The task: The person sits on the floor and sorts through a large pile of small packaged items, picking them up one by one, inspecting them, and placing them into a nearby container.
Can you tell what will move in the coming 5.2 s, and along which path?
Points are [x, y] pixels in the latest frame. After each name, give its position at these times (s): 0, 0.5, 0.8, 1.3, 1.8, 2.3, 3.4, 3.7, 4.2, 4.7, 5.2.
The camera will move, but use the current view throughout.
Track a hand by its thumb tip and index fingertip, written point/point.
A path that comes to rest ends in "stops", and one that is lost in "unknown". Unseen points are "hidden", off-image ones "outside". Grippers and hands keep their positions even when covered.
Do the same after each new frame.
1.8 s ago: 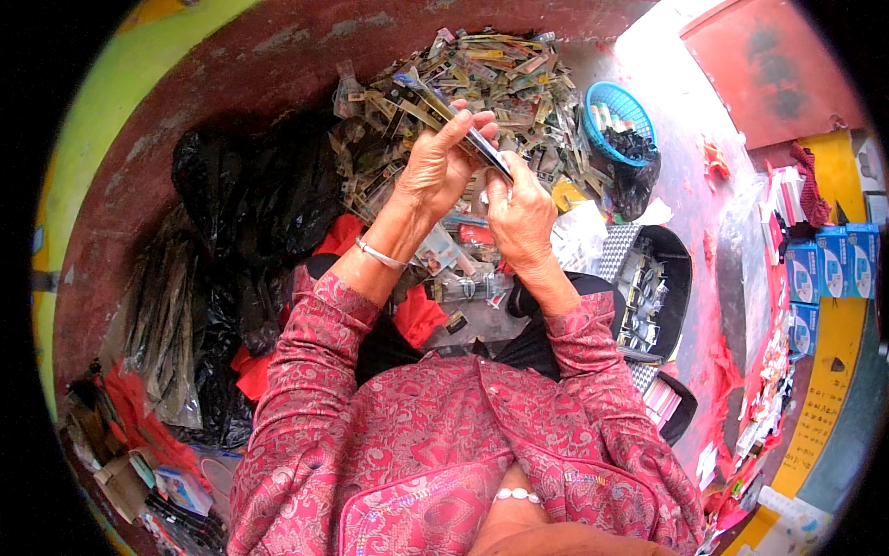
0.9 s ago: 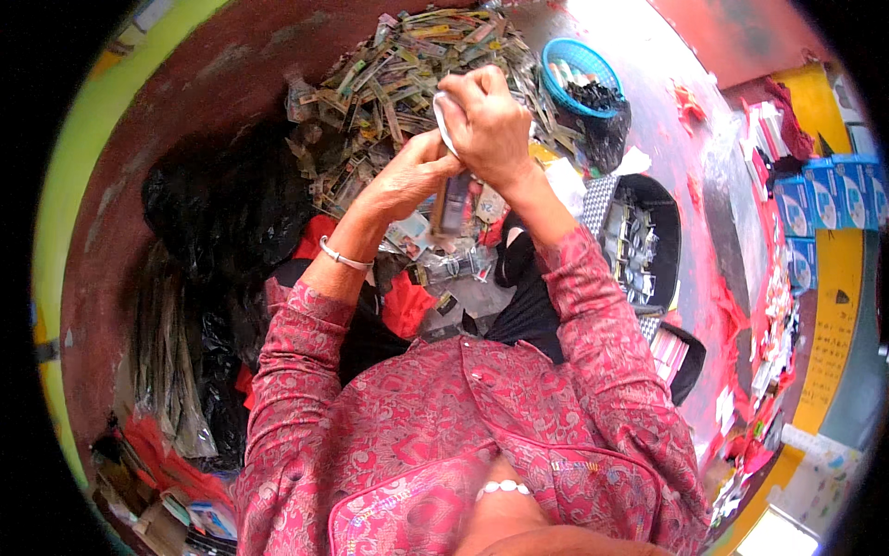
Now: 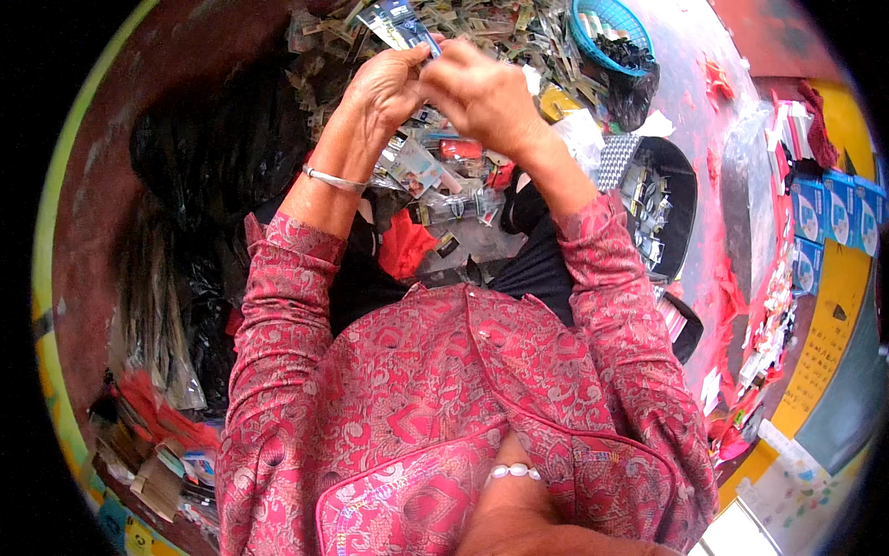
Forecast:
bunch of long narrow pen refill packets: [408, 36] [421, 44] [425, 46] [413, 52] [428, 60] [463, 111] [447, 65] [459, 69] [458, 74] [445, 73] [450, 73]
crumpled white tissue: [480, 99] [485, 125] [494, 148] [507, 144] [507, 161] [472, 80] [494, 133] [513, 145] [514, 137] [540, 126] [530, 134]
left hand: [427, 41]/[442, 40] [427, 27]/[434, 25] [439, 32]/[448, 31] [416, 28]/[432, 33] [444, 37]/[461, 29] [487, 84]/[495, 69] [457, 46]/[471, 53] [454, 44]/[480, 50] [464, 57]/[478, 52] [457, 49]/[470, 46] [454, 52]/[472, 51]
right hand: [430, 90]/[436, 80] [463, 85]/[491, 91] [456, 100]/[464, 111] [472, 93]/[482, 106] [463, 114]/[466, 125] [470, 47]/[483, 42] [447, 94]/[487, 94] [468, 86]/[490, 89] [483, 80]/[478, 88] [522, 65]/[518, 73] [506, 77]/[503, 86]

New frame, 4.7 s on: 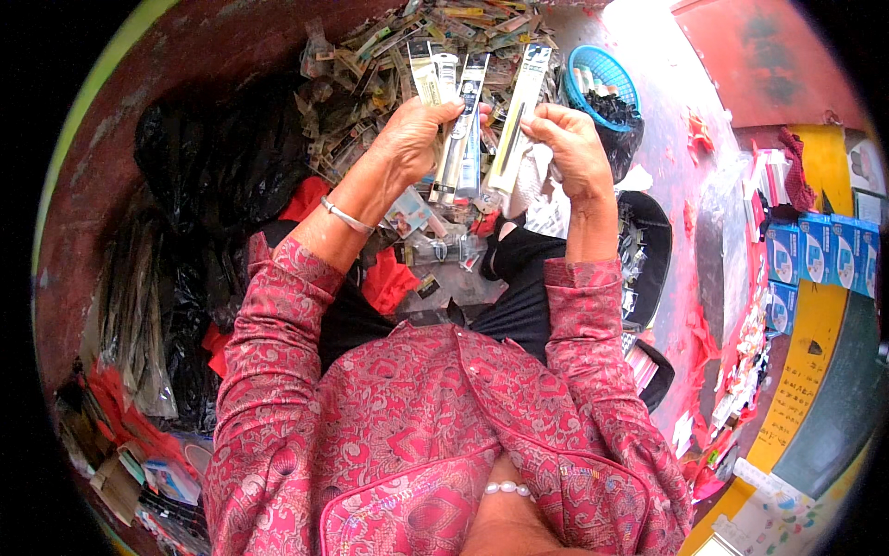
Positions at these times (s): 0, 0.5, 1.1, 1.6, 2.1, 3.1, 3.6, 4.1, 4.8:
bunch of long narrow pen refill packets: [451, 122] [456, 123] [459, 130] [456, 132] [480, 145] [489, 155] [486, 171] [482, 160] [457, 154]
crumpled white tissue: [532, 181] [523, 188] [496, 193] [526, 145] [559, 99] [563, 115] [549, 133] [566, 131] [558, 126]
left hand: [465, 101]/[477, 99] [462, 104]/[478, 104] [471, 111]/[483, 109] [476, 128]/[477, 116] [496, 165]/[501, 143] [500, 182]/[514, 152] [488, 200]/[505, 171] [479, 186]/[496, 166] [470, 165]/[482, 154]
right hand: [522, 123]/[517, 130] [506, 133]/[503, 141] [482, 143]/[483, 155] [537, 96]/[539, 106] [574, 77]/[581, 79] [576, 87]/[575, 96] [540, 99]/[533, 99] [570, 84]/[561, 78] [587, 96]/[576, 85]

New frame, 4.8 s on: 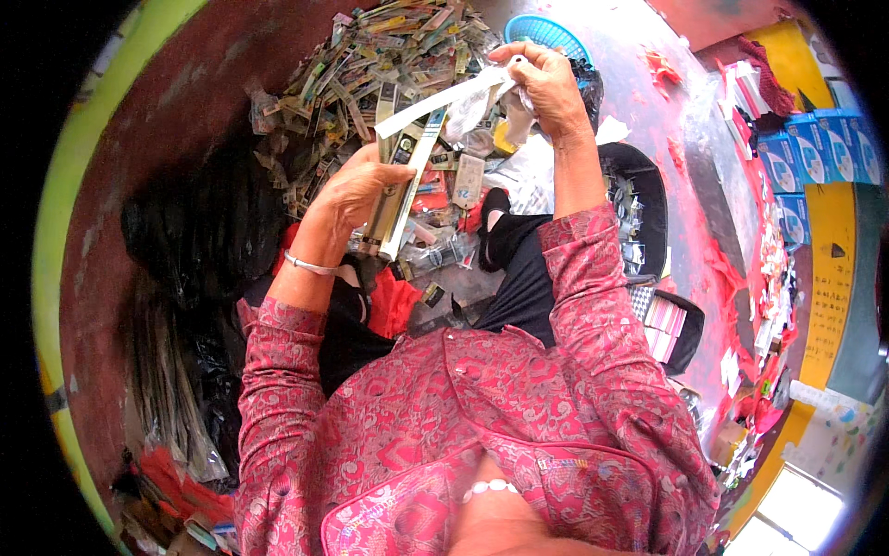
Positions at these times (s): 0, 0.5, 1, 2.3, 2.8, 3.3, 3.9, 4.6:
bunch of long narrow pen refill packets: [401, 167] [411, 171] [401, 162] [362, 119] [343, 135] [336, 125] [336, 116] [343, 125]
crumpled white tissue: [489, 106] [470, 107] [510, 85] [385, 138] [447, 173] [418, 219] [421, 210] [430, 162]
left hand: [415, 173]/[426, 158] [426, 152]/[438, 155] [423, 157]/[424, 147] [382, 120]/[397, 113] [318, 100]/[335, 88] [317, 94]/[337, 80] [354, 99]/[352, 81] [348, 111]/[364, 87]
right hand: [506, 67]/[493, 60] [467, 100]/[451, 93] [520, 44]/[508, 50] [371, 150]/[384, 116] [453, 149]/[444, 144] [395, 164]/[407, 168] [395, 164]/[402, 175] [393, 164]/[421, 158]

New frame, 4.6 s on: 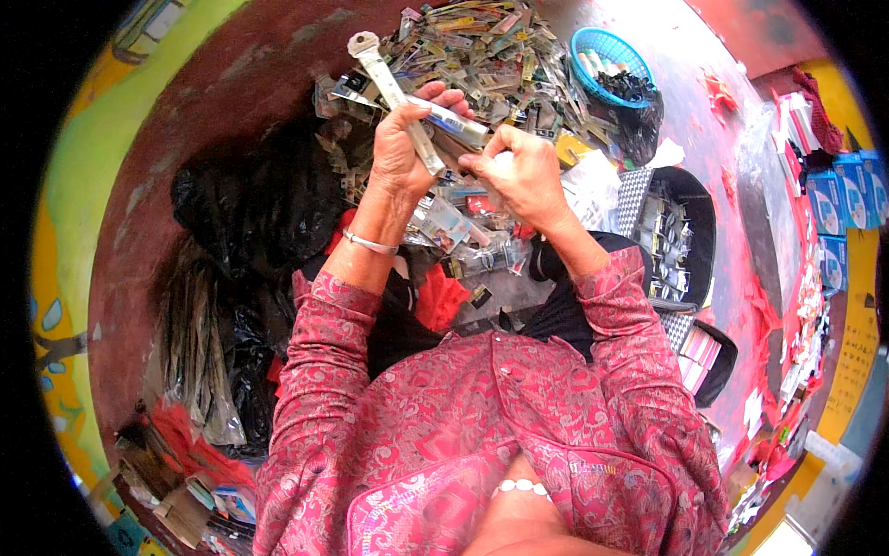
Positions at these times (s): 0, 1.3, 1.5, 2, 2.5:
bunch of long narrow pen refill packets: [418, 120] [422, 115] [425, 118] [432, 107] [421, 128]
crumpled white tissue: [501, 167] [555, 175] [563, 176] [465, 127] [537, 122]
left hand: [426, 107]/[441, 86] [420, 92]/[440, 80] [419, 95]/[429, 86] [445, 107]/[461, 102] [425, 100]/[437, 93]
right hand: [466, 165]/[492, 162] [491, 152]/[499, 151] [484, 169]/[489, 161] [446, 124]/[458, 105] [548, 108]/[547, 88]

